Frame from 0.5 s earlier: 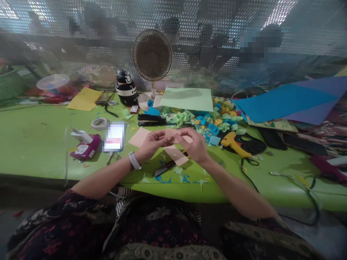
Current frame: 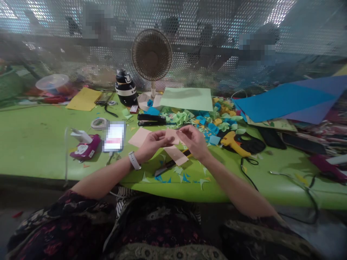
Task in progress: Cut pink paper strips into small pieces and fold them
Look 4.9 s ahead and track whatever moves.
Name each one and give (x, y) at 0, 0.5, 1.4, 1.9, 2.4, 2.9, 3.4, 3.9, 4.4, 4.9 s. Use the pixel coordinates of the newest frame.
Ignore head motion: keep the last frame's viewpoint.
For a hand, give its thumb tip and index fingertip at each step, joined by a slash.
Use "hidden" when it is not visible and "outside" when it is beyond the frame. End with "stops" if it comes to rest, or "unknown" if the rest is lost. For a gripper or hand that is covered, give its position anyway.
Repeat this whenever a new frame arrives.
small folded pink paper: (172, 136) (173, 137) (175, 131) (172, 128) (172, 132) (169, 133) (165, 126) (164, 126) (161, 122) (160, 123)
pink paper strip: (176, 155) (176, 155) (176, 155) (176, 155) (176, 155) (176, 155) (175, 151) (185, 138) stops
yellow and black utility knife: (174, 162) (174, 162) (174, 162) (174, 162) (174, 162) (174, 162) (174, 162) (174, 162) (184, 141) (190, 127)
left hand: (173, 138)/(174, 135) (176, 144)/(175, 141) (171, 137)/(169, 132) (169, 134)/(167, 130) (171, 140)/(171, 135) (169, 132)/(166, 129) (163, 126)/(161, 126) (163, 126)/(160, 126) (157, 119)/(156, 122) (156, 119)/(155, 123)
right hand: (177, 132)/(180, 133) (177, 132)/(180, 135) (172, 141)/(173, 141) (177, 140)/(181, 141) (174, 139)/(181, 142) (173, 141)/(179, 145) (174, 147)/(181, 149) (188, 142)/(189, 144) (194, 147)/(189, 141) (200, 136)/(194, 127)

